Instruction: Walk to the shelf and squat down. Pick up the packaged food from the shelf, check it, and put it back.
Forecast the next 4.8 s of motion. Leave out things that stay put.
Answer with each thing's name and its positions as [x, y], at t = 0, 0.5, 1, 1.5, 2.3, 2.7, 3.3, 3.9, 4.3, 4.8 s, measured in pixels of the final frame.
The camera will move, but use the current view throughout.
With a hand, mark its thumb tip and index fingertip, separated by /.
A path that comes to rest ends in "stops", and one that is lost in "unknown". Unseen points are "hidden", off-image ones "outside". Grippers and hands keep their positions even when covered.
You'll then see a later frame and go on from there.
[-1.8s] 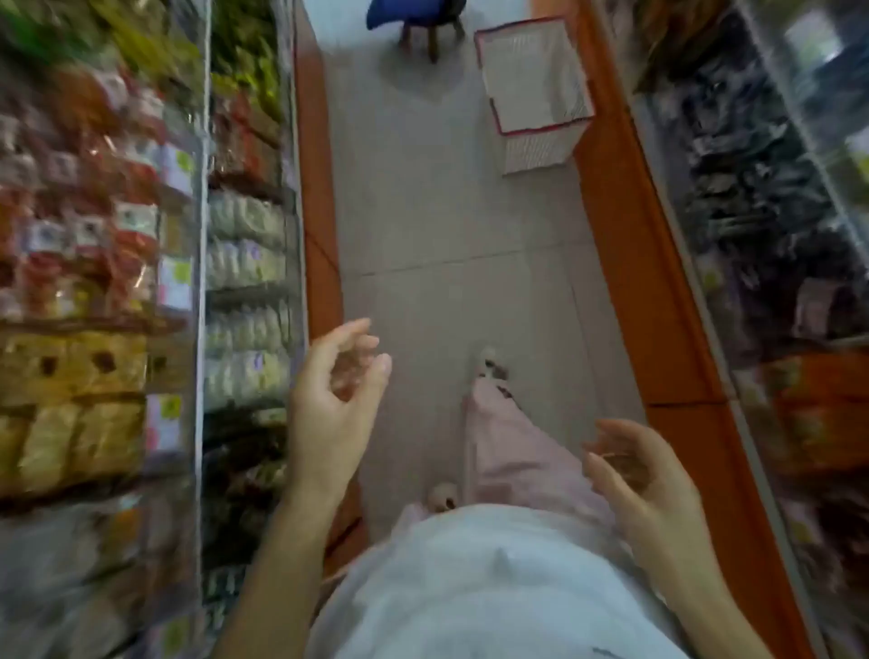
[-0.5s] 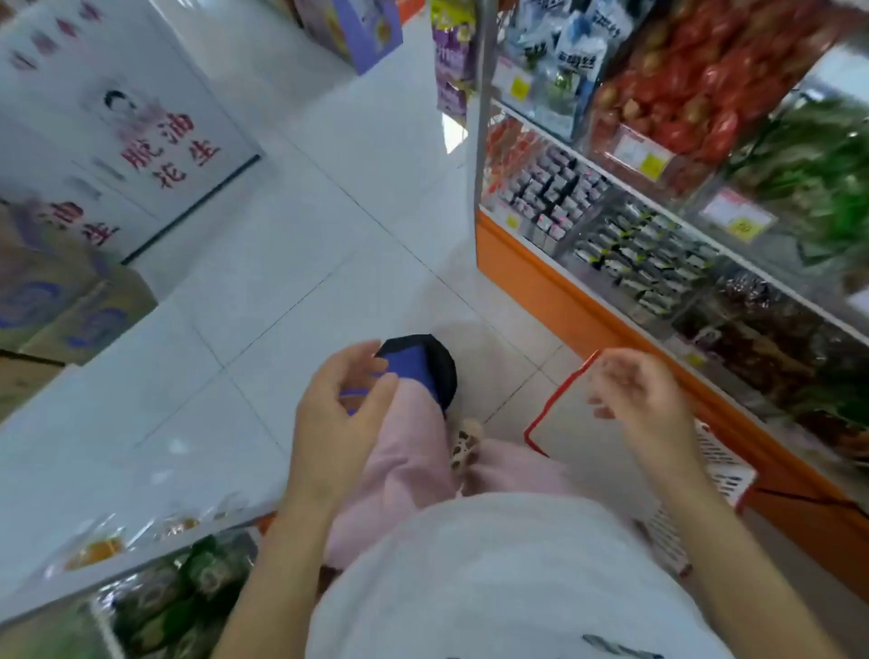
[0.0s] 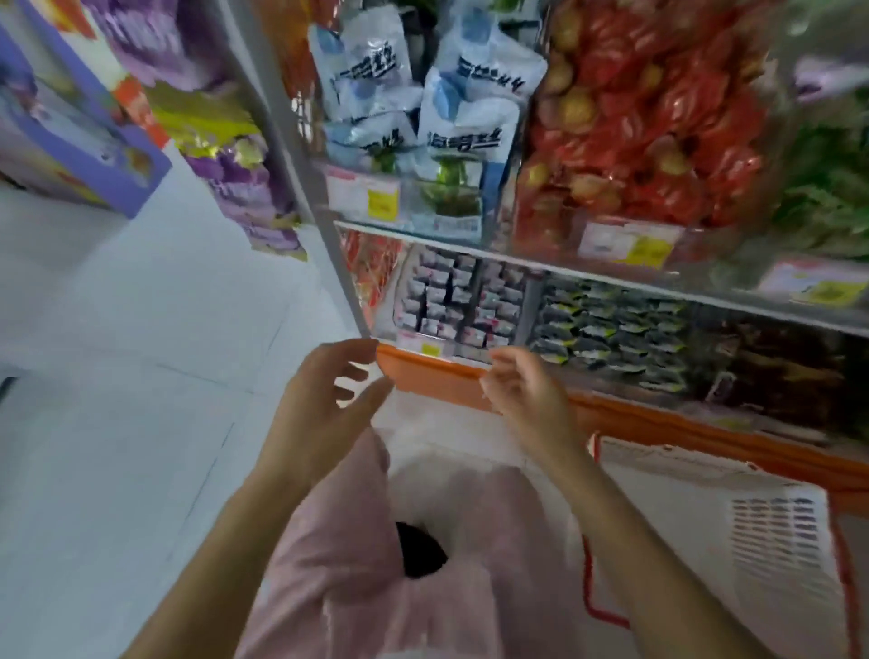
small cartoon-printed snack packet: hidden [405, 322] [404, 320] [419, 327] [415, 344] [415, 347] [421, 362] [412, 364] [420, 362] [412, 351]
left hand: [387, 376]/[385, 341] [408, 338]/[401, 290] [408, 340]/[407, 293] [406, 335]/[407, 307] [384, 333]/[399, 328] [391, 343]/[405, 334] [409, 355]/[416, 345] [400, 342]/[405, 352] [404, 361]/[412, 346] [395, 342]/[406, 336]
right hand: [482, 369]/[483, 351] [410, 311]/[415, 300] [401, 313]/[407, 307] [445, 317]/[442, 323] [451, 343]/[447, 345] [447, 349]/[447, 350] [437, 346]/[439, 354] [428, 350]/[428, 356] [438, 351]/[435, 357] [431, 359]/[430, 336]

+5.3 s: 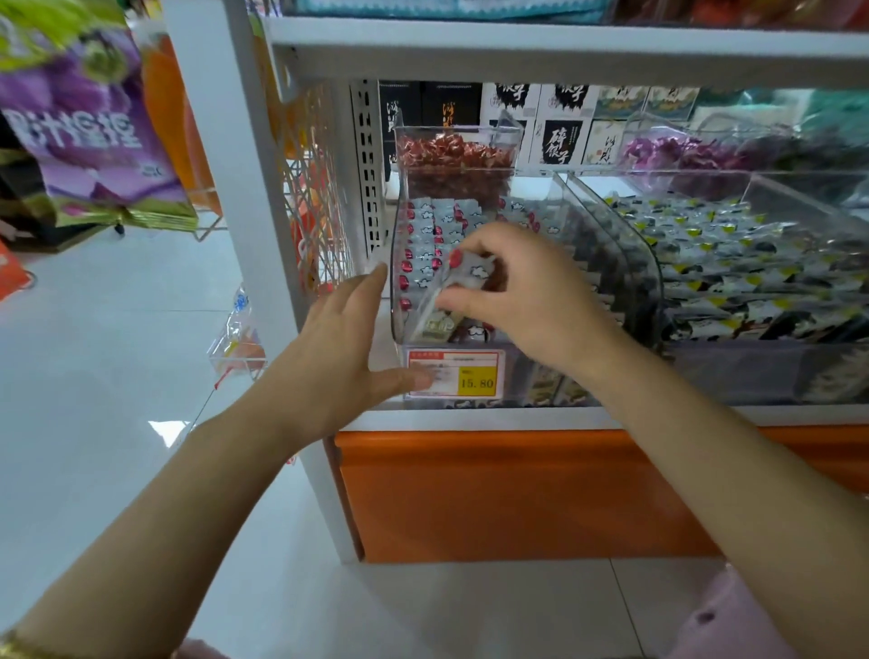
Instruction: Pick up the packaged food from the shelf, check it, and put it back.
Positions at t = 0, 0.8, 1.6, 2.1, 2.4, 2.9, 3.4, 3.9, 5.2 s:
small cartoon-printed snack packet: [448, 299] [420, 331] stops
small cartoon-printed snack packet: hidden hidden [479, 264] [485, 287] [485, 293] [493, 295] [500, 308] [506, 330] [513, 246]
left hand: [437, 378]/[387, 255] [436, 373]/[393, 254] [440, 293]/[408, 233] [416, 265]/[450, 290] [420, 276]/[440, 295] [425, 270]/[445, 260] [457, 306]/[469, 262] [475, 304]/[477, 303] [456, 316]/[421, 262]
right hand: [429, 291]/[449, 267] [407, 296]/[427, 322] [548, 228]/[545, 234] [561, 283]/[544, 286] [568, 287]/[559, 293] [556, 293]/[553, 276] [549, 291]/[536, 287] [537, 289]/[546, 324] [544, 237]/[559, 211]

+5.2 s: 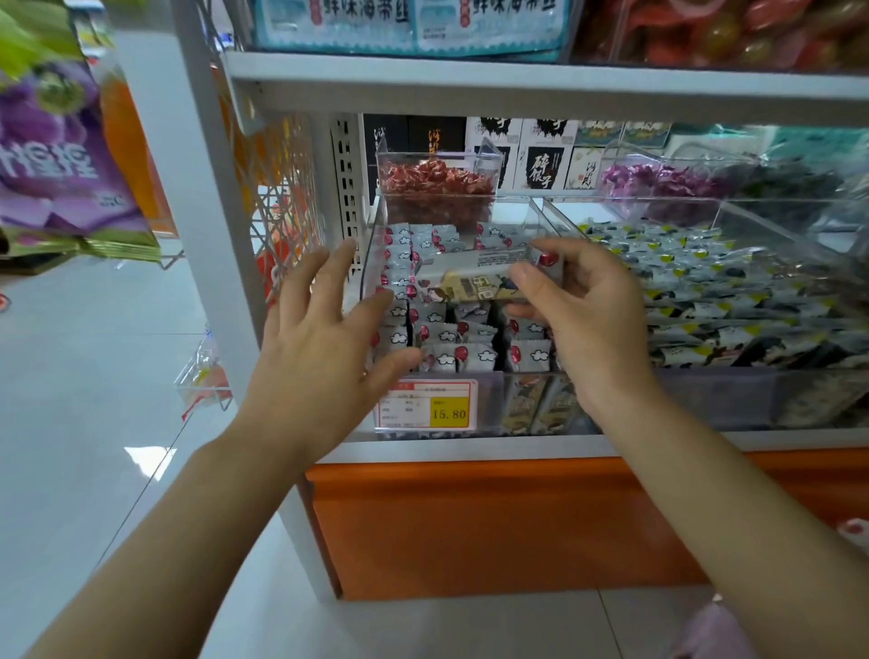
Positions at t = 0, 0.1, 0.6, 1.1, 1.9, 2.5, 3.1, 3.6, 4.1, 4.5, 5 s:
small cartoon-printed snack packet: [482, 274] [478, 276] [394, 303] hidden hidden hidden hidden hidden hidden hidden hidden
small cartoon-printed snack packet: hidden hidden hidden [393, 309] [481, 304] [461, 314] [475, 334] [479, 354] [454, 364] [477, 330] [460, 263]
left hand: [424, 347]/[392, 290] [422, 349]/[395, 317] [381, 350]/[383, 345] [379, 336]/[372, 305] [408, 300]/[425, 314] [382, 297]/[409, 320] [430, 326]/[433, 280] [456, 330]/[438, 339] [424, 329]/[416, 353] [437, 340]/[455, 296] [421, 348]/[398, 311]
right hand: [512, 266]/[527, 240] [506, 268]/[521, 247] [371, 307]/[386, 301] [376, 310]/[383, 301] [549, 294]/[539, 304] [538, 314]/[525, 300] [515, 315]/[511, 311] [514, 310]/[507, 329] [493, 337]/[486, 343] [530, 306]/[511, 328] [477, 248]/[494, 233]

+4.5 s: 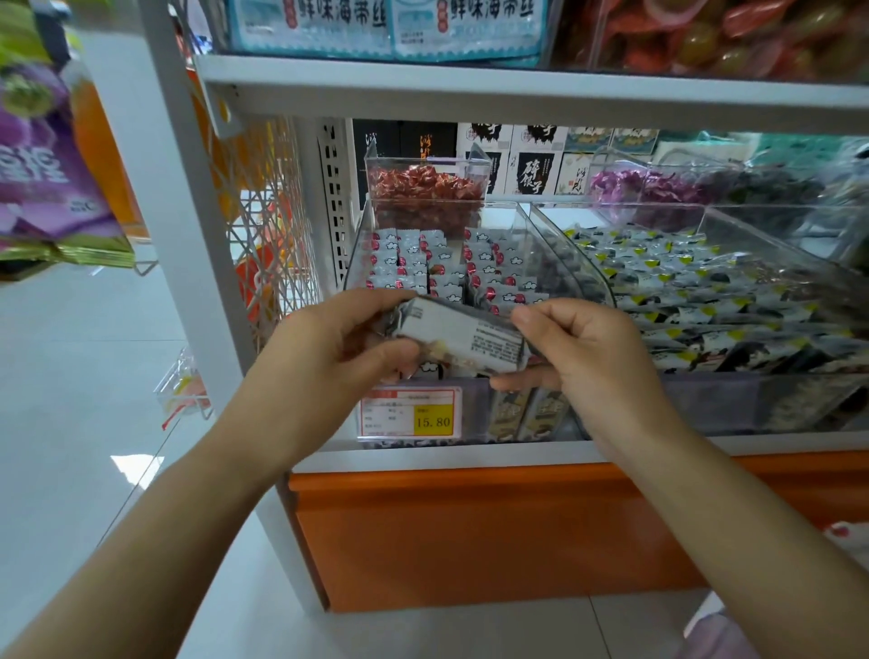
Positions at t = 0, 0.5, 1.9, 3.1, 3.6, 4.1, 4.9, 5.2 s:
small cartoon-printed snack packet: [459, 337] [443, 269] hidden hidden hidden hidden hidden hidden
small cartoon-printed snack packet: hidden hidden [405, 247] [480, 320] [484, 342] [476, 356] [461, 308] [488, 274]
left hand: [418, 347]/[435, 302] [402, 355]/[382, 318] [381, 319]/[335, 235] [418, 308]/[451, 314] [437, 339]/[445, 293] [444, 328]/[434, 345] [426, 308]/[441, 301] [406, 308]/[369, 245]
right hand: [513, 312]/[494, 334] [460, 253]/[477, 238] [449, 199]/[447, 204] [540, 310]/[544, 302] [521, 319]/[508, 319] [511, 321]/[500, 338] [519, 323]/[505, 278] [526, 267]/[530, 248]

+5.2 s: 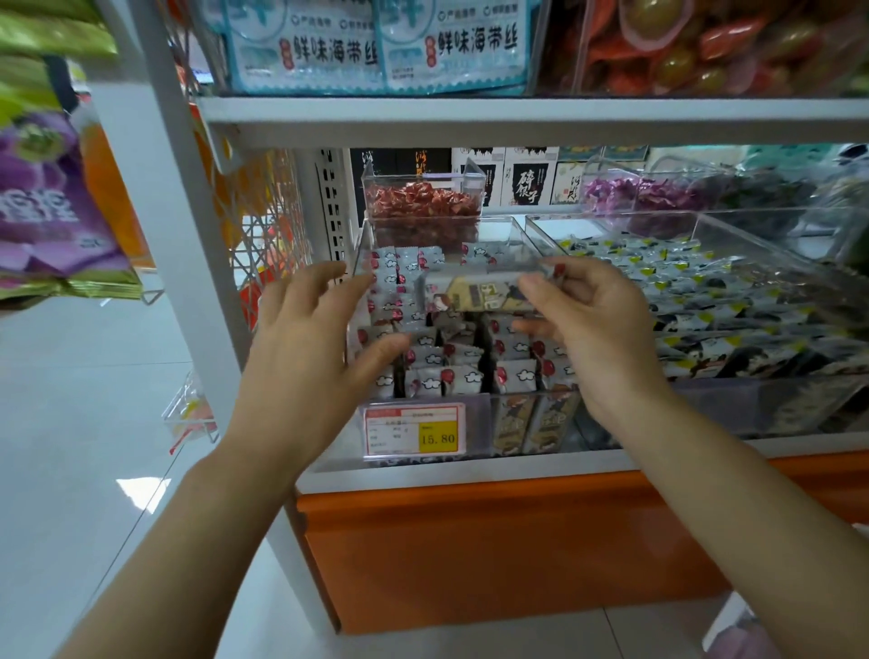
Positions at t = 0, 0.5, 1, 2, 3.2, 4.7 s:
small cartoon-printed snack packet: [486, 291] [392, 278] hidden hidden hidden hidden
small cartoon-printed snack packet: hidden hidden [382, 304] [467, 331] [484, 357] [514, 293]
left hand: [407, 329]/[369, 267] [404, 362]/[352, 280] [407, 365]/[346, 277] [400, 315]/[413, 308] [451, 350]/[447, 331] [368, 282]/[365, 245]
right hand: [523, 283]/[526, 264] [371, 269]/[388, 255] [380, 290]/[371, 301] [526, 313]/[521, 322] [512, 320]/[516, 340] [550, 286]/[553, 274]

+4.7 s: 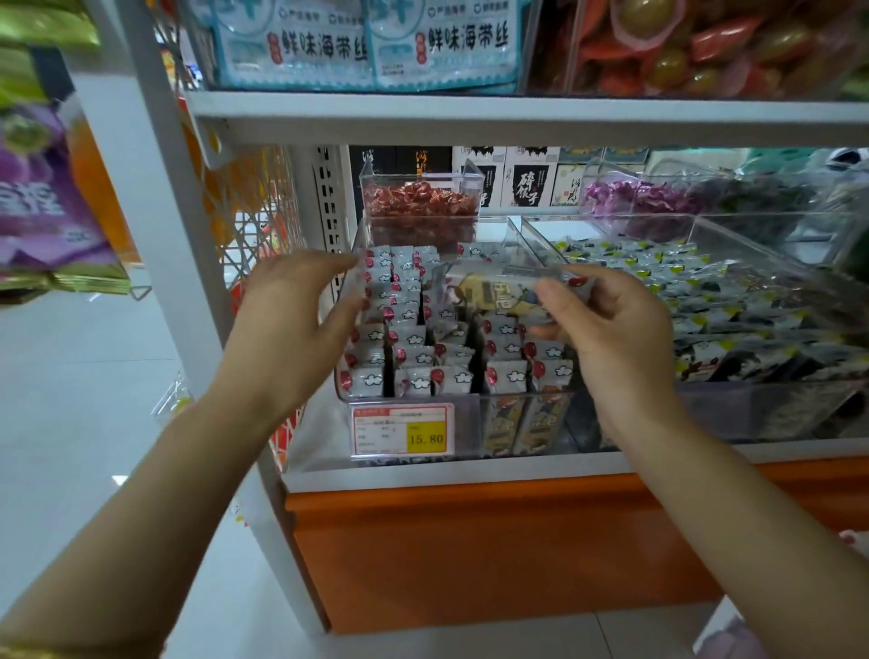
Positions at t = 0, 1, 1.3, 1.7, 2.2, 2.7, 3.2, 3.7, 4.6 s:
small cartoon-printed snack packet: [505, 294] [412, 257] [377, 285] hidden hidden hidden hidden hidden hidden
small cartoon-printed snack packet: hidden hidden hidden [378, 273] [381, 256] [459, 315] [449, 321] [452, 330] [457, 364]
left hand: [358, 280]/[356, 243] [381, 317]/[382, 296] [371, 331]/[345, 266] [373, 323]/[349, 263] [372, 320]/[347, 255] [384, 306]/[392, 287] [368, 309]/[394, 316] [407, 322]/[416, 289] [430, 324]/[432, 363]
right hand: [541, 287]/[544, 275] [409, 236]/[427, 233] [361, 290]/[371, 278] [382, 252]/[371, 259] [383, 213]/[385, 217] [528, 291]/[518, 301] [520, 311]/[510, 322] [505, 311]/[513, 323] [492, 319]/[489, 339]

